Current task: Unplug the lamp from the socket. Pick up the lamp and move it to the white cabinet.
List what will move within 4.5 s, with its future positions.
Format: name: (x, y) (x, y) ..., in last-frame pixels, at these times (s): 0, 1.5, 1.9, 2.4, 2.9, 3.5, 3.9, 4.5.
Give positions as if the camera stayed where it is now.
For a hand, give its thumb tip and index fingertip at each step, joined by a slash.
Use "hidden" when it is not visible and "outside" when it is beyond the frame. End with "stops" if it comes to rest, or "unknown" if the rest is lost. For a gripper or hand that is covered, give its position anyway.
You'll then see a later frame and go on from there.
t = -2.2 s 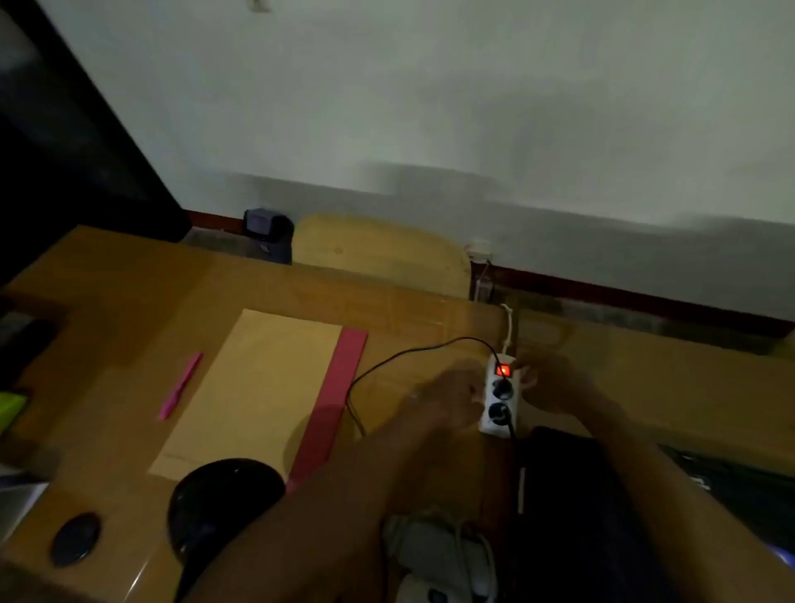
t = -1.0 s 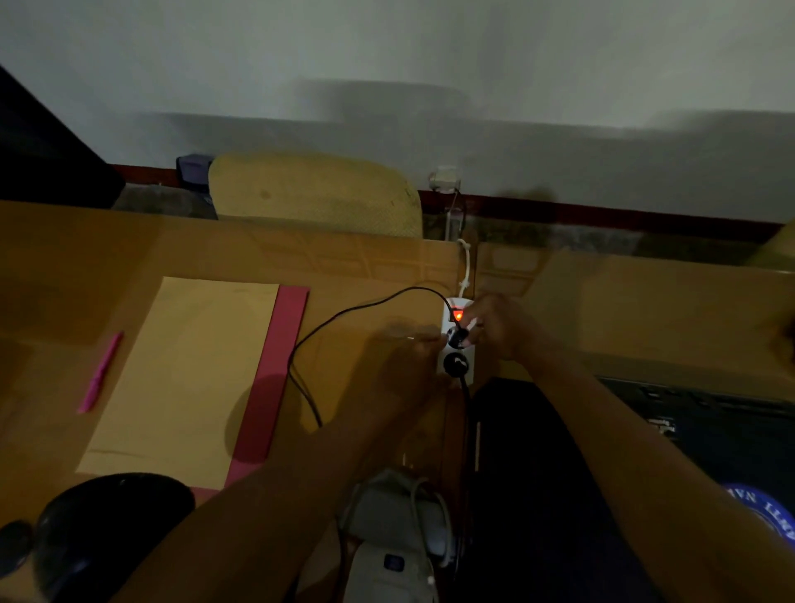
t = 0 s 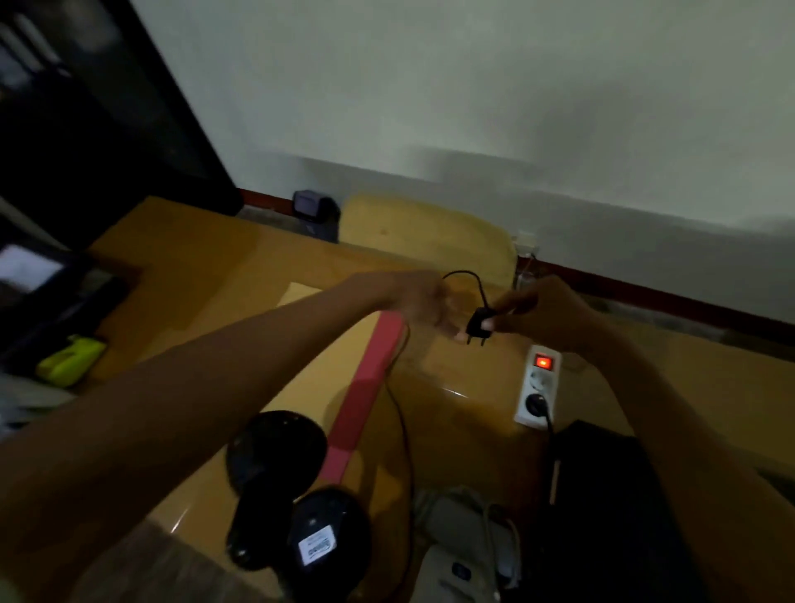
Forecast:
black desk lamp: (286, 504) (267, 520) (249, 496) (49, 469) outside outside outside outside
black lamp plug with cable: (479, 323) (132, 553) (150, 554) outside outside outside outside outside
left hand: (449, 327)/(447, 314) (141, 528)/(147, 517) (156, 530)/(160, 519) outside outside unknown
right hand: (483, 326)/(482, 315) outside/(297, 501) outside/(265, 515) (149, 601)/(110, 491) outside outside outside outside

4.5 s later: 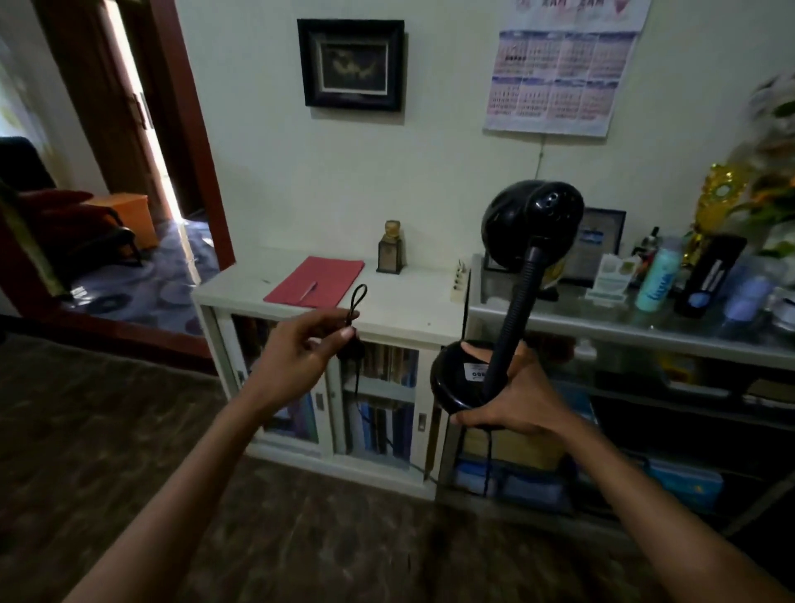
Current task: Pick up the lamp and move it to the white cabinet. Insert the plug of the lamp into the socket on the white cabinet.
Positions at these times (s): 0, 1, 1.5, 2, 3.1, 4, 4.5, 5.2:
black desk lamp: (513, 305) (424, 240) (422, 249) (426, 257) stops
black lamp plug with cable: (350, 347) (366, 244) (367, 252) (371, 257) (483, 255) (461, 251) (445, 245) (475, 252)
left hand: (349, 332)/(357, 317) (366, 235)/(370, 236) (369, 247)/(374, 245) (373, 250)/(372, 250) (407, 285)/(401, 277) (421, 288)/(413, 281) (408, 291)/(414, 276) (431, 286)/(399, 280)
right hand: (454, 424)/(466, 341) (395, 281)/(409, 269) (393, 287)/(412, 270) (393, 288)/(424, 282) (477, 256)/(477, 247) (460, 246)/(476, 235) (442, 256)/(439, 242) (467, 252)/(476, 269)

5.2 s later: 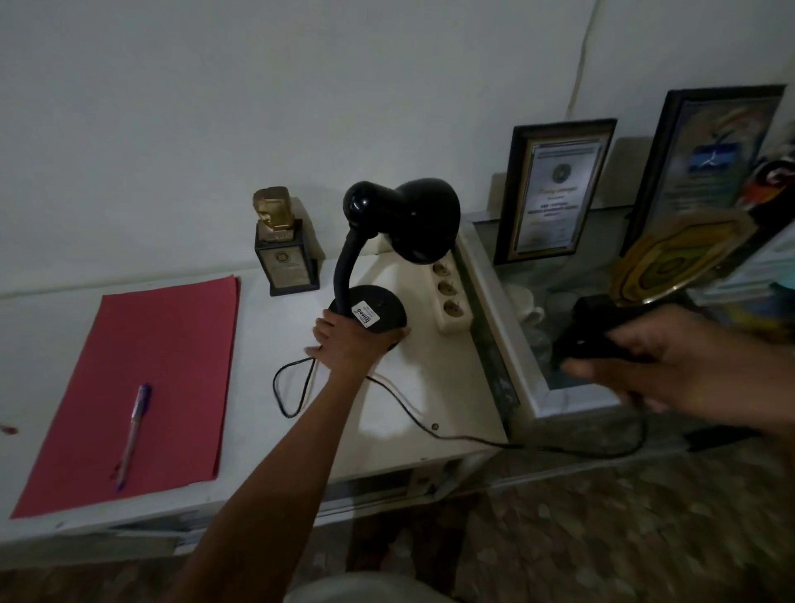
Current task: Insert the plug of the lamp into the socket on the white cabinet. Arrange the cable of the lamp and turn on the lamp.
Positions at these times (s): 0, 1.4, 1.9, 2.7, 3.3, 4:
black lamp plug with cable: (584, 342) (456, 299) (456, 270) (447, 285) (447, 285) hidden
left hand: (407, 329)/(330, 318) (386, 340)/(360, 285) (372, 339)/(342, 291) (363, 344)/(336, 306) (329, 345)/(327, 335) (299, 228)/(301, 231)
right hand: (577, 362)/(589, 385) (472, 288)/(465, 287) (469, 260)/(461, 259) (449, 284)/(449, 275) (445, 284)/(445, 273) (370, 294)/(372, 294)

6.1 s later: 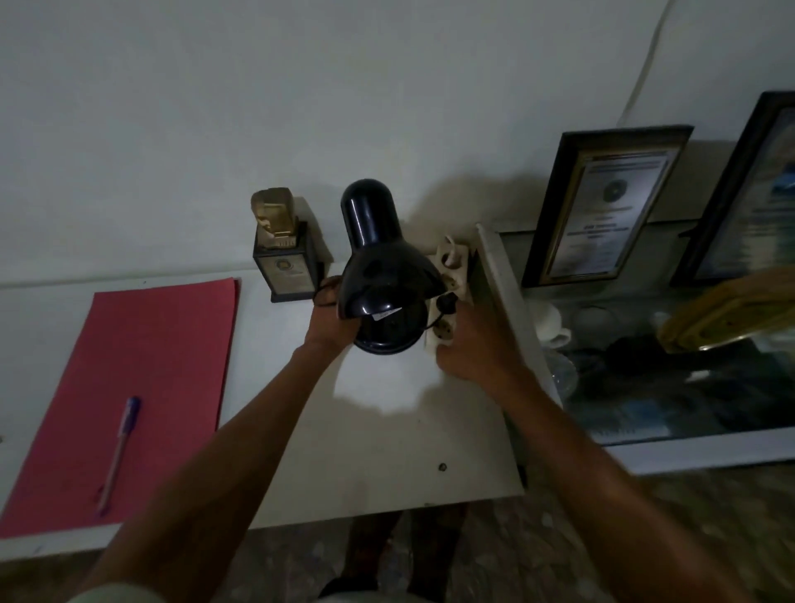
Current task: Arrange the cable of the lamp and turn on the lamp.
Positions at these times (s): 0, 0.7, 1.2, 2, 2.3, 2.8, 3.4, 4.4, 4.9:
black desk lamp: (385, 274) (385, 274) (385, 274) (385, 274) (385, 274) (394, 265) (363, 266) stops
left hand: (362, 310)/(367, 300) (313, 333)/(291, 308) (321, 322)/(327, 300) (346, 288)/(350, 287) (341, 297)/(339, 293) (368, 326)/(357, 294) (347, 306)/(347, 299) (314, 417)/(296, 379) (314, 418)/(295, 379)
right hand: (434, 344)/(443, 317) (444, 344)/(459, 287) (435, 350)/(443, 355) (435, 366)/(434, 361) (437, 359)/(433, 352) (366, 357)/(392, 281) (350, 352)/(410, 316) (382, 369)/(375, 347) (379, 363)/(372, 333)

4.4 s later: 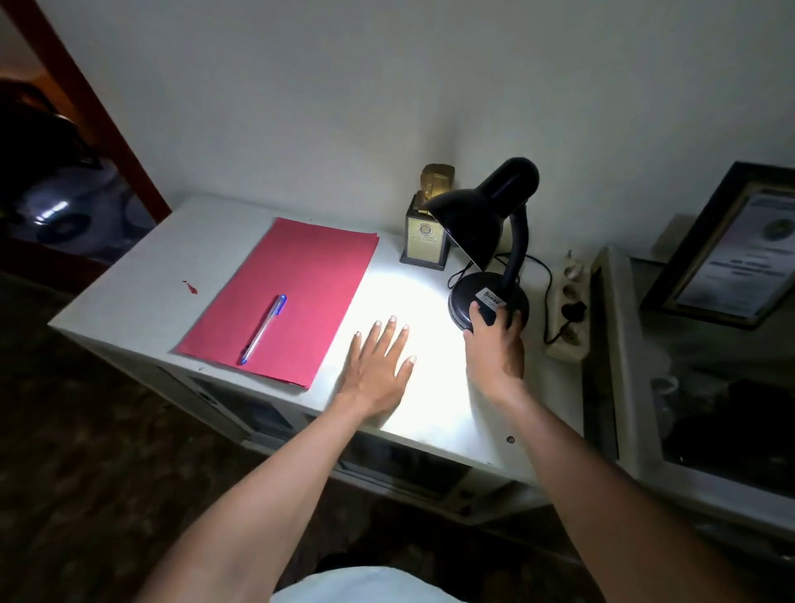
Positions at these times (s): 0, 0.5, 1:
right hand: (478, 342)/(476, 323) (476, 336)/(478, 309) (469, 332)/(480, 307)

